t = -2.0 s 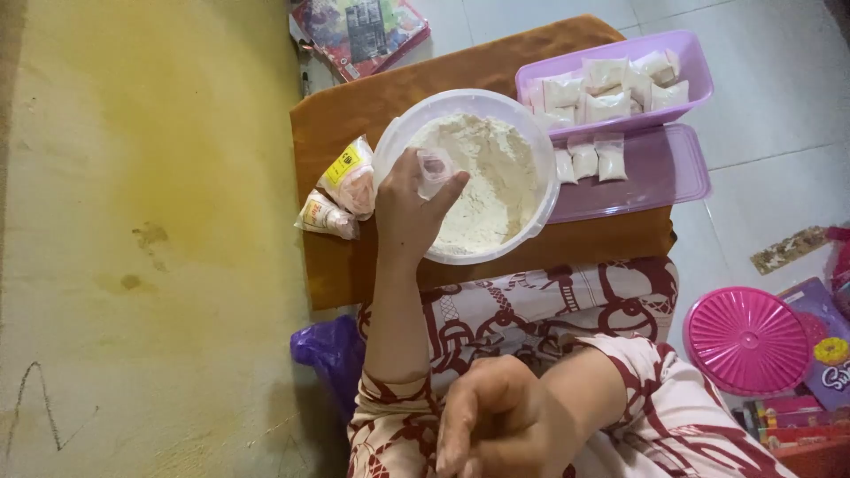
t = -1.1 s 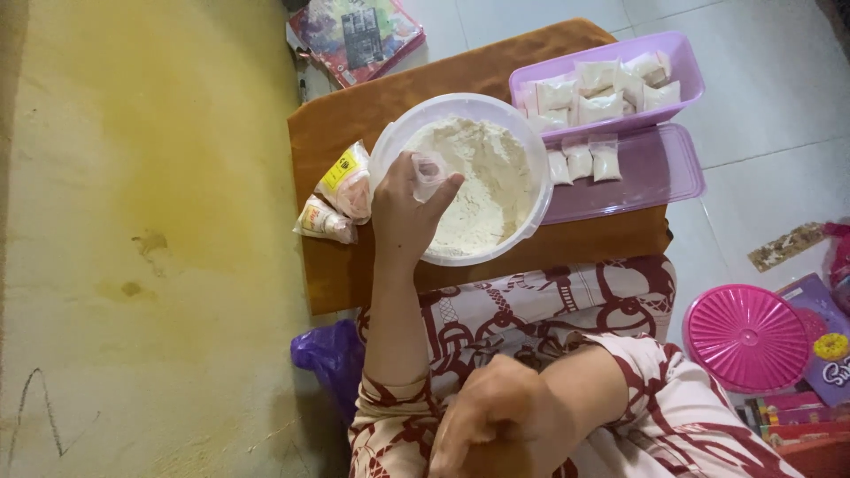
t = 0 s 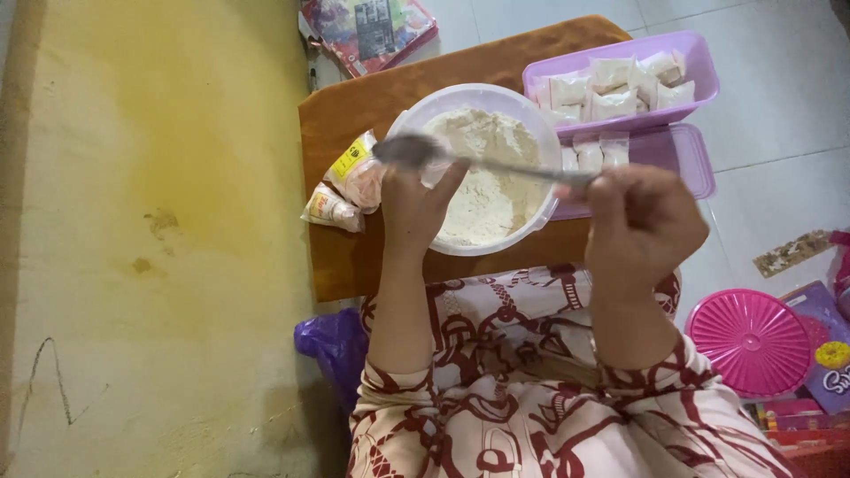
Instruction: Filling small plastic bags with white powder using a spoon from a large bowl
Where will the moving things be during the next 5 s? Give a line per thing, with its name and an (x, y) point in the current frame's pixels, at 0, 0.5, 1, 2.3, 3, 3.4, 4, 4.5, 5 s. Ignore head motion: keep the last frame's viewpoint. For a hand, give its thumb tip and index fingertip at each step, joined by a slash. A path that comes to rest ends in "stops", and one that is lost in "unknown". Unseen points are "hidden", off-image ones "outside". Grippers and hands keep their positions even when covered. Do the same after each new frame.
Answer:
small clear plastic bag: (434, 167) (431, 157) (426, 155) (431, 160) (456, 169) (466, 170) (465, 170) (445, 161) (416, 158)
long metal spoon: (491, 165) (548, 117) (514, 140) (550, 135) (594, 118) (591, 122) (548, 149) (556, 118) (475, 160)
left hand: (465, 164)/(438, 154) (463, 162)/(436, 157) (457, 158)/(430, 152) (465, 163)/(434, 161) (483, 177)/(440, 148) (489, 183)/(452, 156) (491, 185)/(456, 155) (473, 165)/(439, 165) (443, 154)/(432, 165)
right hand: (601, 180)/(607, 182) (632, 138)/(646, 141) (541, 134)/(544, 134) (595, 113)/(604, 110) (659, 96)/(677, 103) (663, 97)/(686, 103) (602, 130)/(614, 134) (630, 112)/(644, 128) (491, 142)/(494, 143)

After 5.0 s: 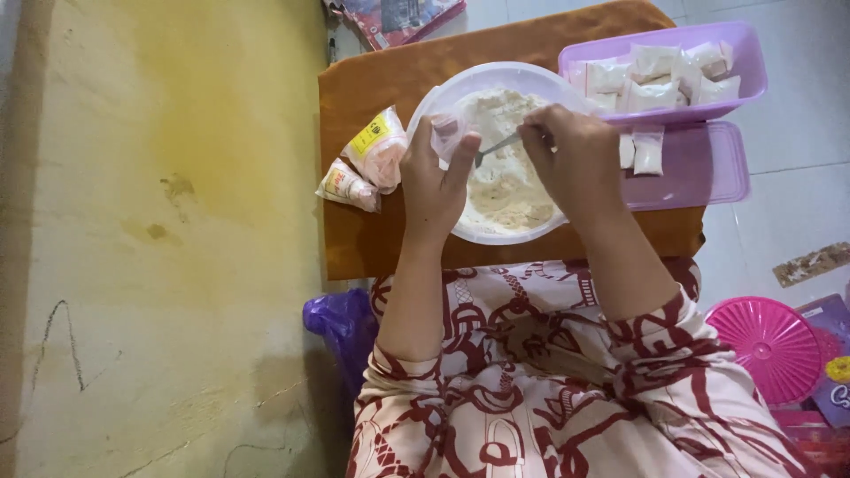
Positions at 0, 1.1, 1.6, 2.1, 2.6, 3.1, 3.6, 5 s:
small clear plastic bag: (446, 135) (450, 136) (489, 149) (487, 150) (452, 130) (458, 132) (462, 132) (491, 145)
long metal spoon: (505, 142) (602, 111) (635, 111) (559, 148) (521, 126) (521, 132) (512, 148) (578, 131)
left hand: (477, 133)/(462, 144) (486, 141)/(459, 137) (517, 164)/(480, 136) (518, 160)/(483, 147) (487, 135)/(459, 108) (494, 139)/(466, 133) (496, 145)/(465, 140) (521, 159)/(483, 139)
right hand: (522, 124)/(526, 125) (655, 100)/(668, 90) (700, 89)/(726, 87) (602, 146)/(623, 149) (548, 115)/(552, 115) (545, 114)/(545, 110) (531, 129)/(533, 129) (633, 114)/(648, 114)

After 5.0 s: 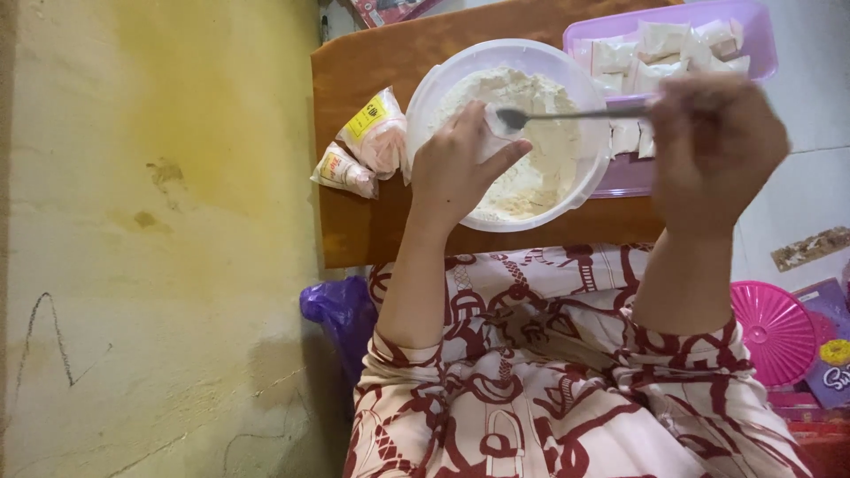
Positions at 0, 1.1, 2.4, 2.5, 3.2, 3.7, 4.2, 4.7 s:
small clear plastic bag: (497, 129) (472, 110) (450, 110) (450, 109) (446, 109) (444, 108) (477, 124) (497, 131)
long metal spoon: (591, 114) (524, 111) (535, 111) (534, 111) (526, 111) (534, 113) (643, 82) (639, 95)
left hand: (529, 144)/(488, 122) (509, 122)/(472, 128) (484, 115)/(465, 100) (485, 116)/(465, 99) (482, 117)/(462, 93) (479, 119)/(458, 93) (515, 138)/(473, 128) (527, 152)/(480, 111)
right hand: (652, 96)/(669, 96) (542, 98)/(544, 93) (569, 89)/(569, 90) (568, 89)/(569, 90) (544, 100)/(546, 100) (570, 90)/(568, 84) (726, 56)/(737, 54) (719, 68)/(737, 66)

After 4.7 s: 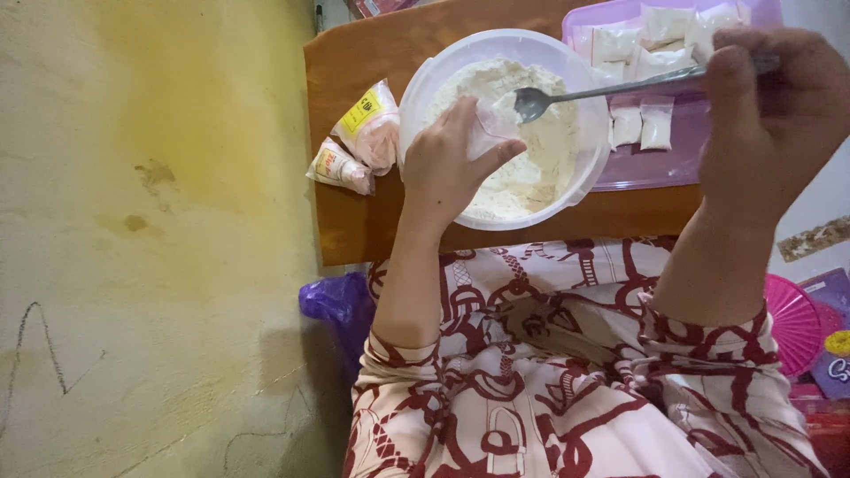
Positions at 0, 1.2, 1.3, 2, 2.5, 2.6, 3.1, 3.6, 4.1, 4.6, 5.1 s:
small clear plastic bag: (493, 123) (449, 111) (451, 110) (455, 110) (459, 109) (458, 109) (463, 111) (463, 111) (464, 111) (457, 102) (458, 104)
long metal spoon: (637, 85) (517, 102) (517, 99) (522, 94) (523, 95) (523, 95) (526, 95) (523, 99) (517, 111) (537, 91) (617, 84)
left hand: (523, 145)/(475, 104) (500, 124)/(461, 105) (507, 128)/(460, 104) (489, 116)/(478, 112) (498, 121)/(476, 114) (495, 121)/(474, 107) (498, 124)/(482, 112) (500, 124)/(472, 116) (503, 122)/(473, 116) (492, 112)/(465, 103) (494, 111)/(466, 100)
right hand: (720, 55)/(738, 53) (550, 78)/(552, 74) (553, 73)/(556, 72) (557, 70)/(557, 73) (554, 72)/(557, 72) (554, 74)/(556, 73) (556, 72)/(558, 72) (550, 78)/(552, 78) (537, 91)/(540, 88) (573, 66)/(578, 67) (668, 65)/(673, 66)

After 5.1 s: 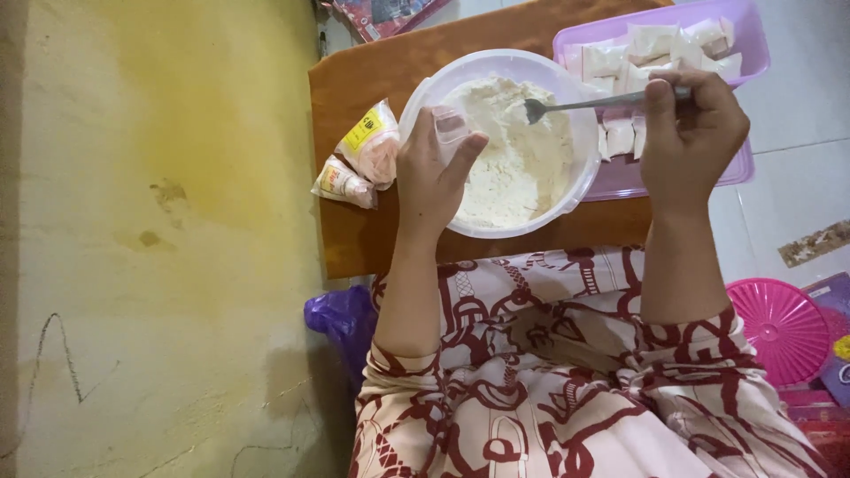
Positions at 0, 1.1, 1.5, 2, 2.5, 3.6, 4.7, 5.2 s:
small clear plastic bag: (449, 127) (468, 135) (478, 138) (477, 145) (443, 124) stops
long metal spoon: (604, 102) (625, 93) (627, 89) (553, 142) (563, 106) (516, 135) (515, 141) (540, 126)
left hand: (483, 134)/(457, 123) (502, 146)/(461, 139) (506, 152)/(457, 116) (509, 153)/(462, 121) (465, 126)/(454, 116) (474, 129)/(458, 141) (481, 132)/(456, 139) (474, 132)/(453, 121)
right hand: (653, 83)/(657, 84) (676, 74)/(680, 75) (694, 66)/(694, 65) (604, 129)/(612, 132) (619, 88)/(626, 92) (536, 114)/(536, 116) (537, 115)/(544, 114) (580, 103)/(579, 105)

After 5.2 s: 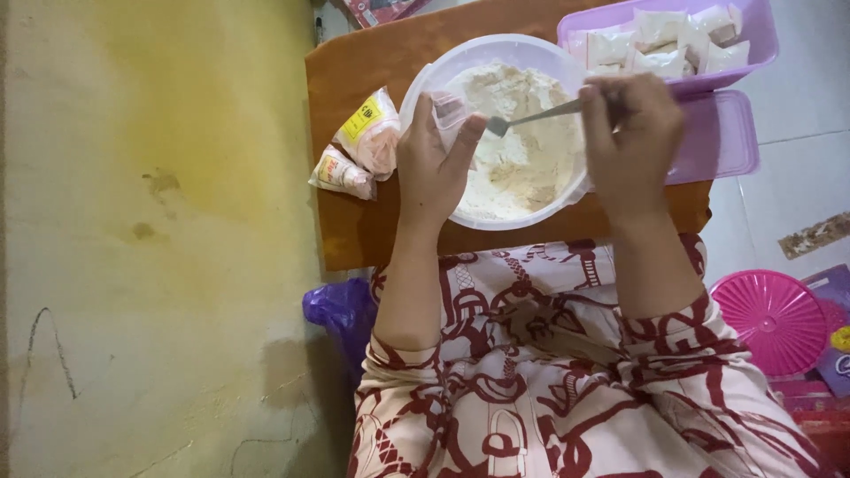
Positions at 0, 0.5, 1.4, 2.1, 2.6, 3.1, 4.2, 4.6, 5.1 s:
small clear plastic bag: (449, 113) (456, 115) (474, 128) (481, 133) (459, 109) (462, 116) stops
long metal spoon: (547, 113) (625, 88) (643, 79) (566, 130) (555, 98) (521, 121) (509, 139) stops
left hand: (481, 118)/(458, 107) (489, 123)/(459, 122) (505, 138)/(460, 110) (515, 144)/(469, 110) (480, 117)/(463, 108) (501, 126)/(461, 141) stops
right hand: (589, 89)/(588, 92) (685, 61)/(690, 65) (707, 50)/(708, 53) (623, 128)/(638, 134) (610, 83)/(617, 89) (547, 100)/(547, 96) (524, 125)/(515, 104) (517, 140)/(511, 105) (517, 135)/(519, 135)

